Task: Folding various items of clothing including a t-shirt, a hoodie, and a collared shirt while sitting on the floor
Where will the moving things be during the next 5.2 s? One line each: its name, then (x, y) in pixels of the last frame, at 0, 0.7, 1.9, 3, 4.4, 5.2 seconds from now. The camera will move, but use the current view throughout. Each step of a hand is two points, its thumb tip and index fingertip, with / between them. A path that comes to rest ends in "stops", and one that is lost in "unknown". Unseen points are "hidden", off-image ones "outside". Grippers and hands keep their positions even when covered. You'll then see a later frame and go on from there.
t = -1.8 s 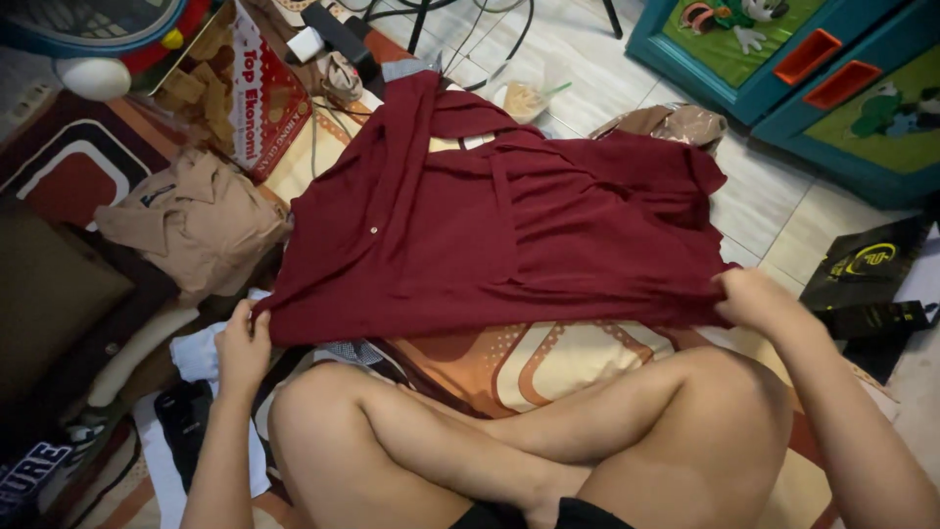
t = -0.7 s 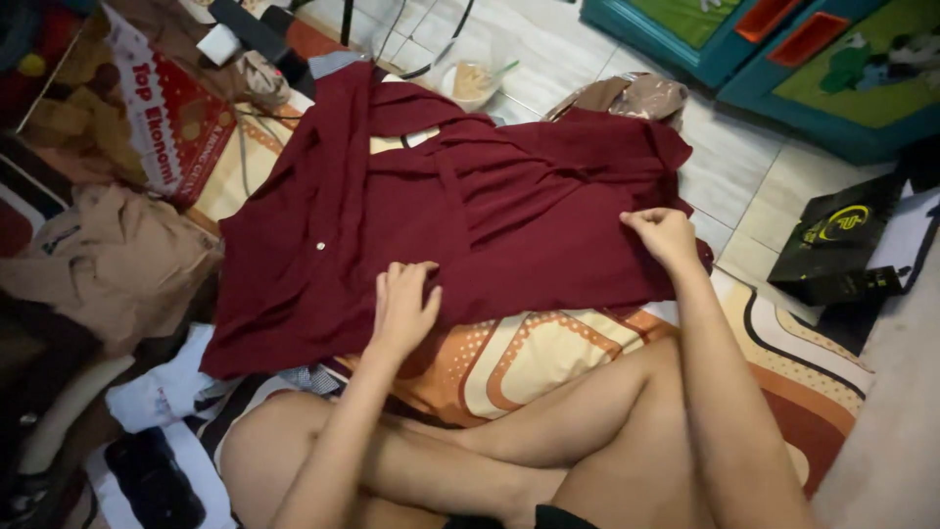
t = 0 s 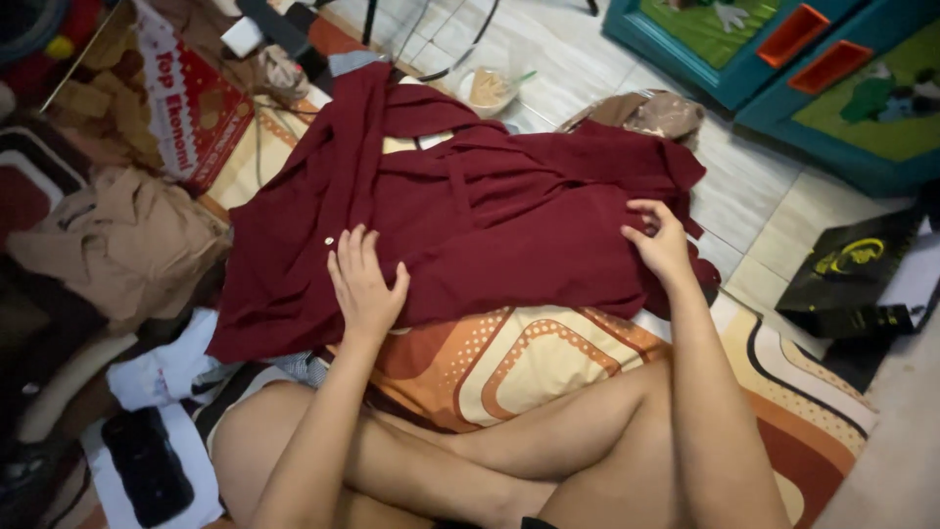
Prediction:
maroon shirt with gray checked collar: (455, 228) (429, 228) (435, 231) (440, 246) (460, 238) (459, 225)
left hand: (401, 266)/(375, 236) (393, 279)/(350, 246) (349, 304)/(357, 289) (240, 309)/(238, 303) (376, 265)/(370, 234) (351, 243)/(337, 204)
right hand: (623, 227)/(632, 201) (459, 182)/(450, 172) (394, 181)/(370, 148) (506, 280)/(496, 276) (539, 185)/(545, 169) (455, 112)/(453, 74)

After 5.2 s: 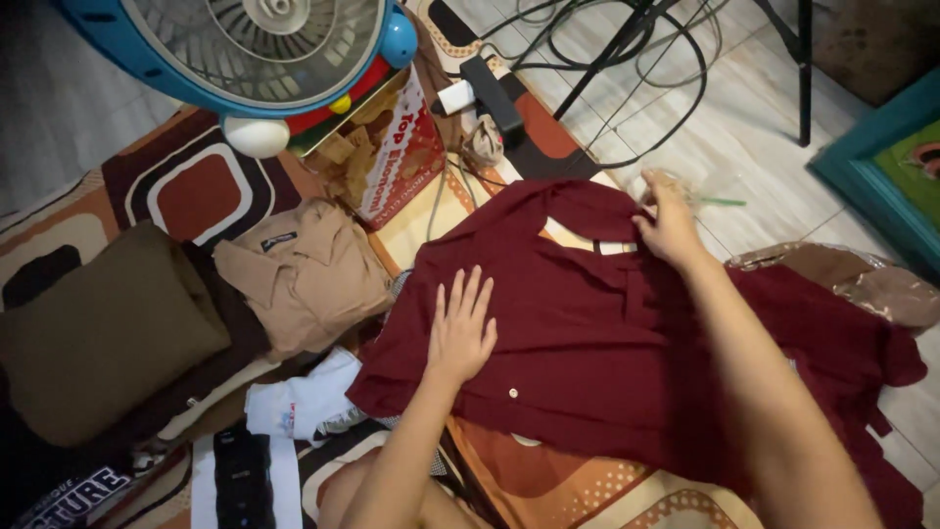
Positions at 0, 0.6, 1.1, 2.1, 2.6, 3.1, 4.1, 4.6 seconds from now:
maroon shirt with gray checked collar: (609, 338) (607, 337) (604, 339) (602, 424) (600, 385) (590, 389) (603, 404) (594, 392)
left hand: (492, 322)/(493, 280) (487, 325)/(488, 295) (486, 330)/(490, 297) (454, 354)/(446, 354) (456, 403)/(457, 392) (395, 390)/(385, 372) (515, 411)/(521, 384) (591, 413)/(594, 364)
right hand: (633, 216)/(645, 179) (645, 170)/(647, 150) (627, 194)/(634, 187) outside (657, 344)/(648, 306) (738, 298)/(728, 290) (853, 506)/(822, 430) (850, 514)/(843, 447)

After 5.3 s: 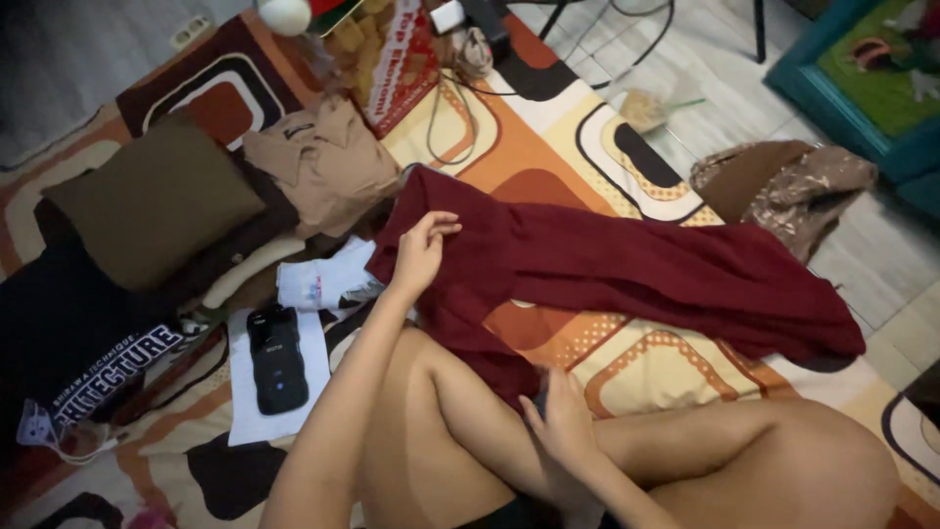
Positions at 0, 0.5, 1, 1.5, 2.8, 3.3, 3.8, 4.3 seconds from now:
maroon shirt with gray checked collar: (602, 264) (587, 258) (594, 264) (587, 261) (565, 262) (565, 262) (556, 255) (550, 256)
left hand: (438, 234)/(456, 221) (442, 216)/(455, 230) (456, 219)/(457, 217) (466, 206)/(463, 210) (680, 284)/(700, 243) (677, 284)/(699, 243) (618, 207)/(589, 205) (658, 234)/(646, 232)
right hand: (524, 396)/(537, 366) (696, 269)/(699, 275) (733, 257)/(750, 226) (723, 255)/(749, 257) (799, 282)/(803, 323) (788, 269)/(810, 265) (670, 303)/(648, 270) (635, 316)/(659, 277)

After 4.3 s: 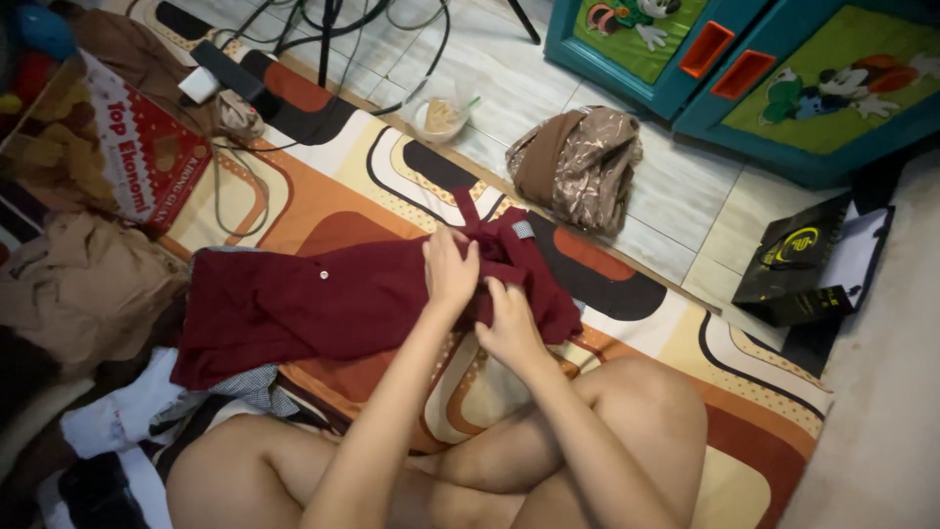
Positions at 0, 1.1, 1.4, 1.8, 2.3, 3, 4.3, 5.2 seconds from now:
maroon shirt with gray checked collar: (379, 297) (372, 299) (366, 305) (341, 306) (316, 303) (313, 310) (298, 315) (309, 314)
left hand: (475, 241)/(466, 242) (495, 281)/(468, 276) (483, 293)/(469, 283) (414, 278)/(426, 275) (350, 293)/(351, 293) (355, 356)/(336, 366) (318, 340)/(341, 329) (353, 340)/(346, 348)
right hand: (482, 325)/(488, 282) (564, 317)/(583, 293) (526, 302)/(538, 293) (433, 332)/(445, 326) (355, 365)/(344, 333) (338, 264)/(341, 227) (321, 243)/(332, 253) (304, 268)/(324, 272)

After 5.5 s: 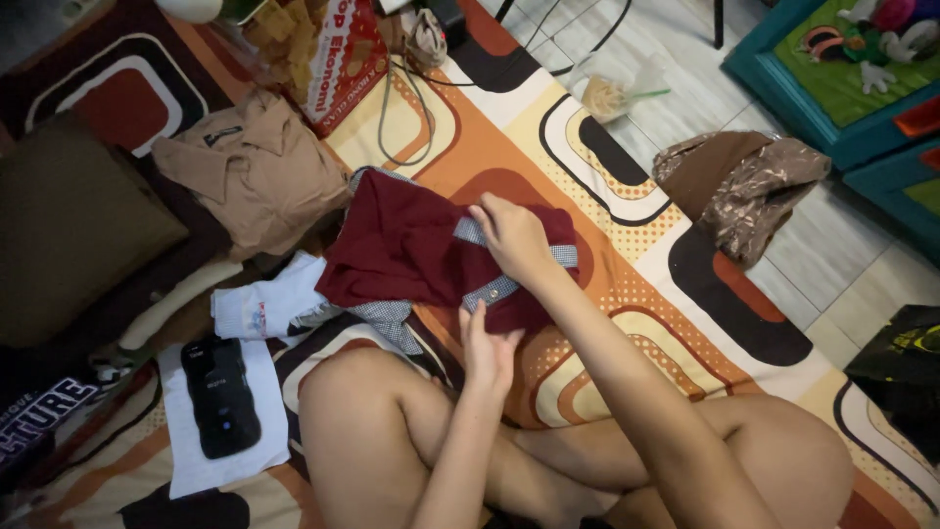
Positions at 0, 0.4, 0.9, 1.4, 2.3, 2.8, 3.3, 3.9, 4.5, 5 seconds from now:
maroon shirt with gray checked collar: (448, 257) (449, 247) (442, 251) (453, 255) (575, 291) (534, 283) (542, 272) (545, 294) (557, 306) (575, 302)
left hand: (478, 296)/(469, 290) (465, 280)/(451, 267) (487, 275)/(475, 229) (518, 275)/(500, 234) (629, 301)/(619, 273) (473, 251)/(444, 248) (477, 277)/(484, 248) (516, 273)/(486, 262) (502, 276)/(484, 274) (540, 254)/(539, 227)
right hand: (471, 208)/(484, 220) (476, 198)/(486, 205) (476, 196)/(484, 205) (559, 223)/(581, 209) (647, 329)/(678, 314) (472, 324)/(485, 288) (530, 298)/(531, 271) (583, 260)/(598, 247) (620, 280)/(650, 275) (646, 277)/(668, 268)

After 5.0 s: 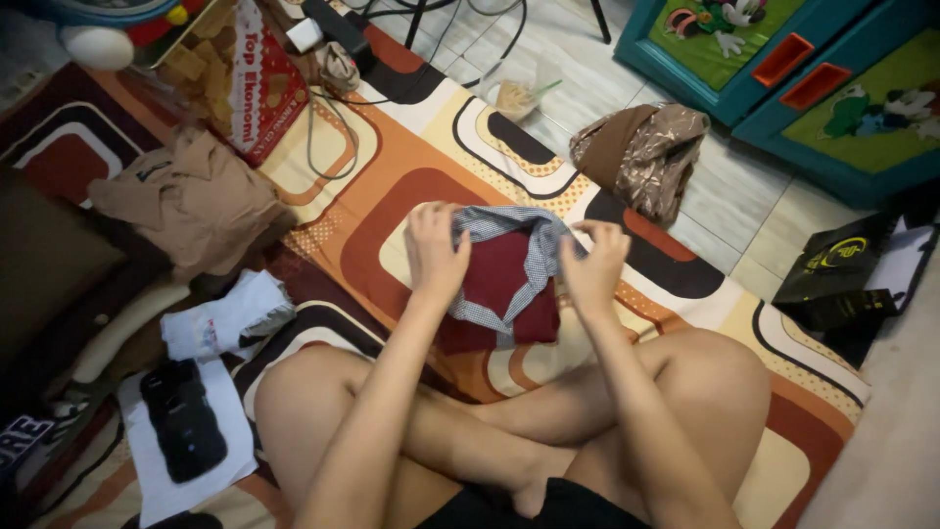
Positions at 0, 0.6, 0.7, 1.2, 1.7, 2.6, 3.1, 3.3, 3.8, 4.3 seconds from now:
left hand: (465, 238)/(457, 212) (501, 212)/(498, 216) (499, 209)/(498, 216) (509, 213)/(506, 206) (456, 281)/(426, 266) (520, 310)/(526, 302) (462, 276)/(451, 259) (440, 270)/(450, 246) (503, 290)/(484, 249) (502, 290)/(481, 252)
right hand: (564, 243)/(578, 230) (559, 223)/(558, 226) (562, 221)/(558, 224) (545, 249)/(559, 245) (531, 261)/(545, 254) (551, 227)/(545, 213) (538, 246)/(537, 218) (527, 242)/(540, 219) (490, 285)/(495, 246) (513, 294)/(537, 281)

